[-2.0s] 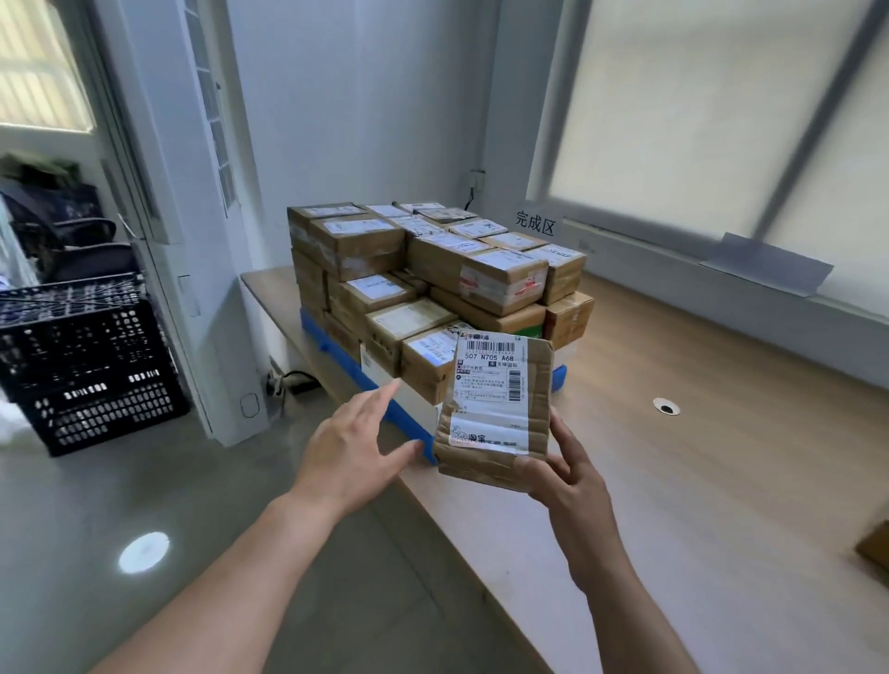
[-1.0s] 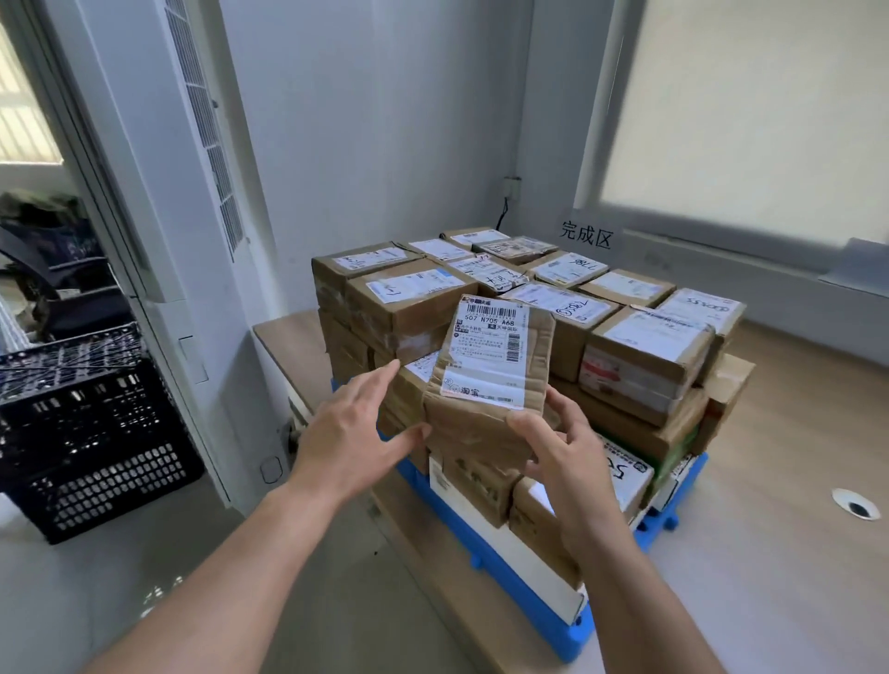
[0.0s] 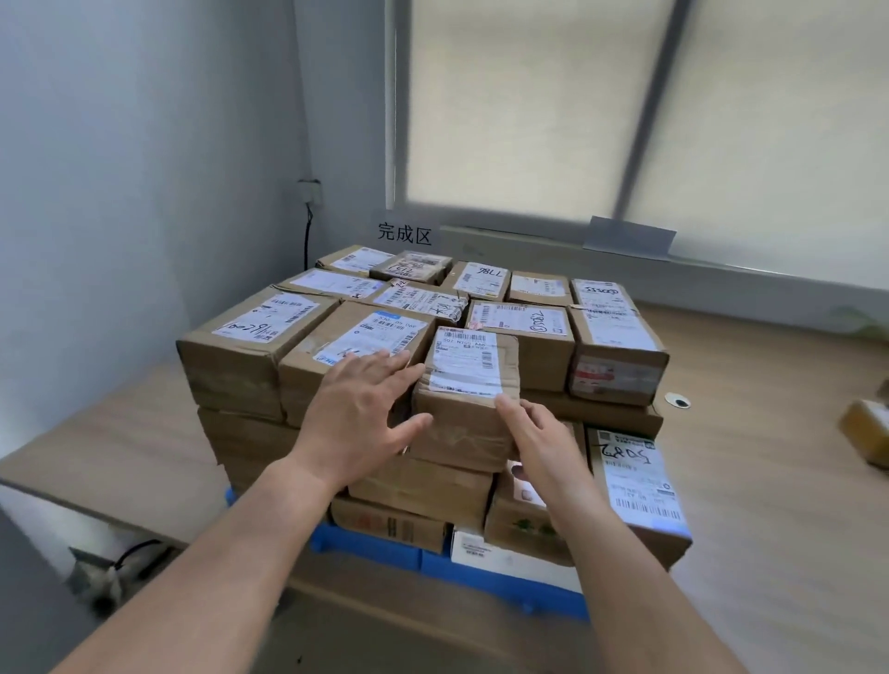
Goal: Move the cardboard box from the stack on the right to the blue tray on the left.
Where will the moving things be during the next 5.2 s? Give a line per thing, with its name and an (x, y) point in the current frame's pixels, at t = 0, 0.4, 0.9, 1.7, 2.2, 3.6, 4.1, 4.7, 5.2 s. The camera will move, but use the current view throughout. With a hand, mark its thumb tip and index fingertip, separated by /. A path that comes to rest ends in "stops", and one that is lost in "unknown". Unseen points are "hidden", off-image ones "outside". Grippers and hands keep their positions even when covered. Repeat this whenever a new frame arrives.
left hand: (431, 414)/(421, 362) (424, 409)/(415, 370) (442, 401)/(423, 345) outside/(725, 576) outside outside outside outside outside
right hand: (495, 389)/(503, 396) (481, 391)/(500, 387) (529, 398)/(548, 389) (824, 654)/(843, 582) outside outside outside outside outside

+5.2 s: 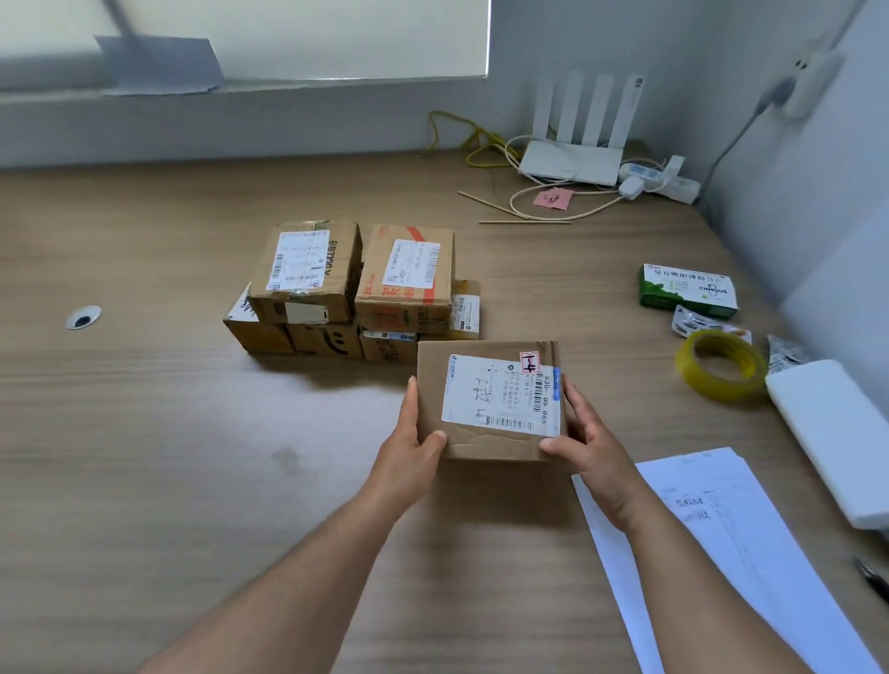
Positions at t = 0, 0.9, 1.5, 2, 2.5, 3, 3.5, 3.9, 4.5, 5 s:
flat cardboard box with small red-marked sticker: (489, 400) (224, 431) outside outside outside outside outside outside outside outside
left hand: (442, 431)/(413, 372) (65, 491)/(65, 437) outside outside outside outside outside outside outside outside
right hand: (544, 446)/(558, 373) (296, 502)/(318, 373) outside outside outside outside outside outside outside outside

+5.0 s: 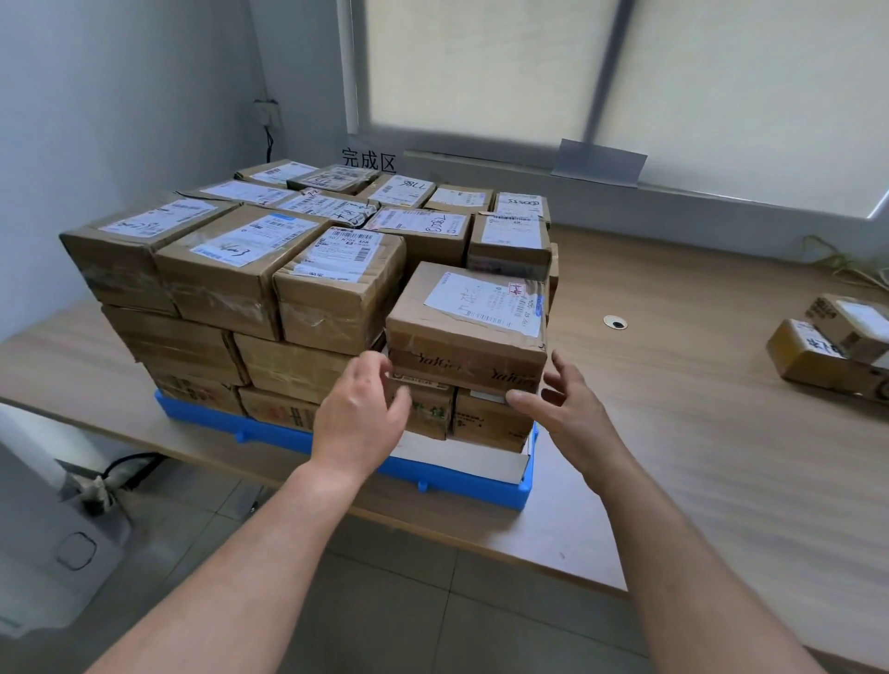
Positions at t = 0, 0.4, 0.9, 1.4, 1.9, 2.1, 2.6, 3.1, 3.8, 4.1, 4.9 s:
cardboard box printed DOLL: (850, 327) (850, 327) (850, 327) (850, 327) (850, 327) (850, 327) (850, 327) (850, 327) (856, 335) (854, 339) outside
left hand: (404, 379)/(388, 359) (405, 364)/(376, 311) (448, 394)/(429, 368) (683, 489)/(650, 421) outside outside outside outside (881, 330)/(842, 316) (874, 341)/(844, 320) outside
right hand: (508, 390)/(542, 343) (521, 370)/(529, 319) (543, 394)/(573, 337) (734, 483)/(739, 435) outside outside outside outside outside outside outside

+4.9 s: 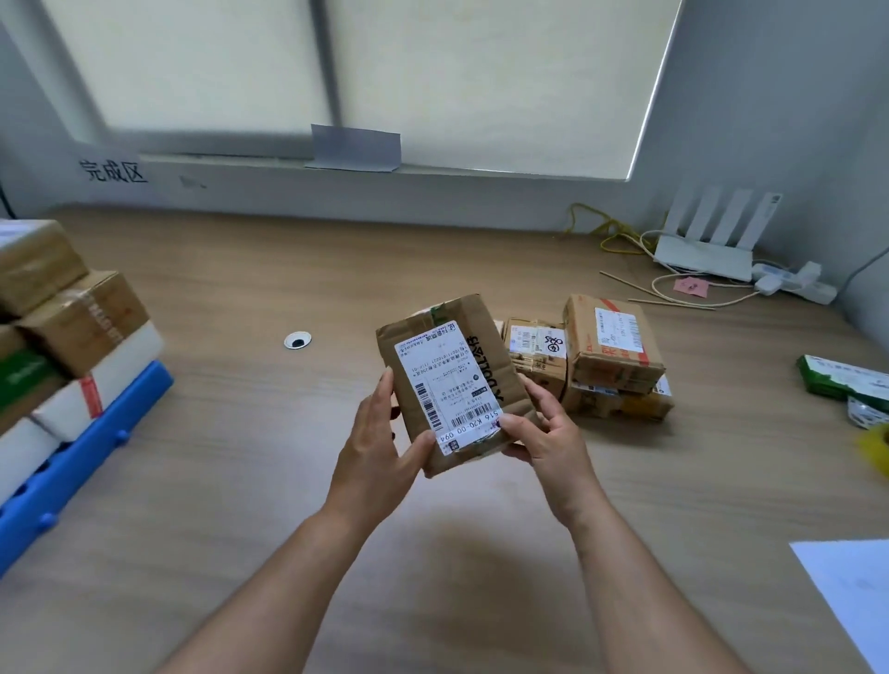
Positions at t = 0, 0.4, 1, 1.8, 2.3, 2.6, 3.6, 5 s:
cardboard box printed DOLL: (454, 382) (381, 457) (80, 515) outside outside outside outside outside
left hand: (431, 434)/(389, 366) (315, 470)/(252, 419) outside outside outside outside outside outside
right hand: (498, 419)/(511, 377) (468, 441)/(441, 418) (154, 547)/(187, 451) outside outside outside outside outside/(29, 670)

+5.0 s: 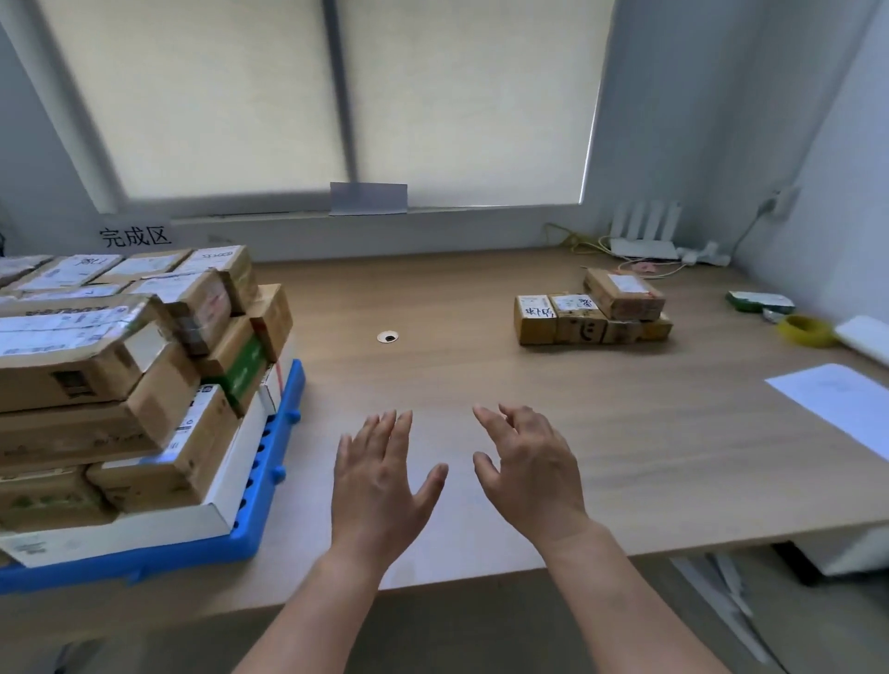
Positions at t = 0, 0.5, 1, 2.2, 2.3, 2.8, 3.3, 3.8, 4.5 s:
cardboard box with red stripe: (624, 293) (624, 293) (624, 293) (618, 300) (618, 300) (619, 294) (595, 301) (531, 305) (363, 360)
left hand: (444, 462)/(405, 413) (608, 420)/(572, 366) (624, 340)/(594, 308) (627, 289)/(608, 280) (626, 290)/(604, 278) (626, 305)/(605, 280) (594, 312)/(562, 289) (529, 350)/(476, 315) (349, 458)/(252, 417)
right hand: (479, 476)/(483, 422) (632, 446)/(644, 398) (659, 374)/(669, 336) (651, 295)/(648, 289) (650, 295)/(648, 288) (658, 307)/(655, 280) (645, 314)/(639, 279) (595, 322)/(578, 280) (440, 376)/(417, 320)

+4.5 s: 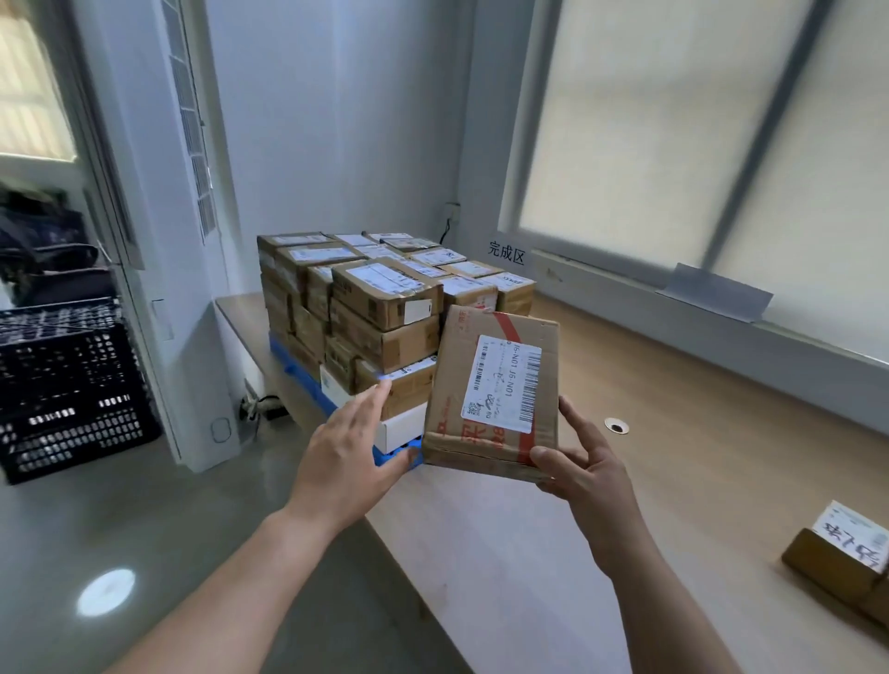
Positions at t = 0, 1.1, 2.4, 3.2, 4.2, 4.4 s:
cardboard box with red stripe: (493, 393) (470, 238) (437, 248) (440, 241) hidden hidden
left hand: (417, 442)/(387, 369) (440, 257)/(443, 227) (420, 257)/(424, 249) (447, 242)/(456, 218) (703, 601)/(702, 535) (764, 627)/(758, 553)
right hand: (532, 449)/(555, 392) (487, 260)/(511, 242) (448, 259)/(477, 258) (481, 280)/(504, 269) (748, 643)/(808, 621) (821, 673)/outside

